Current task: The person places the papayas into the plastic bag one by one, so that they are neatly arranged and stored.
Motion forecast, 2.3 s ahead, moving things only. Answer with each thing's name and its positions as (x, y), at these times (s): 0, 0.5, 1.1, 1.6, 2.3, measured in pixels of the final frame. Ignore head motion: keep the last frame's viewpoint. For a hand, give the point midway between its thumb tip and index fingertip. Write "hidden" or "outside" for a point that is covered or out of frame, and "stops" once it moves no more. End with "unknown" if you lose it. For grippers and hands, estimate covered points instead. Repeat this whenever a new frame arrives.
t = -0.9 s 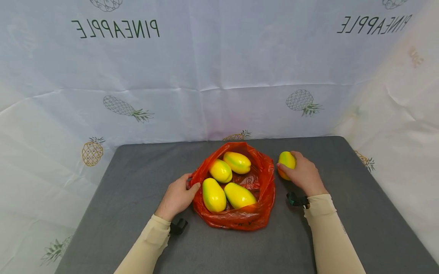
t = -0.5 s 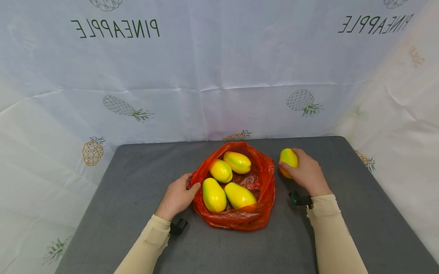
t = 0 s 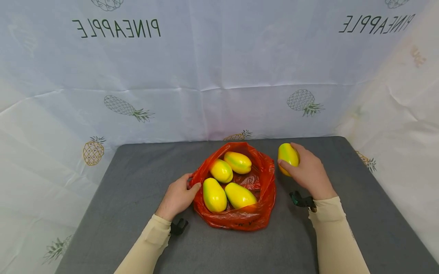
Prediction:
yellow-green papaya: (288, 158) (283, 157) (267, 161) (252, 170) (247, 174)
right hand: (288, 153) (281, 153) (263, 158) (247, 168) (243, 173)

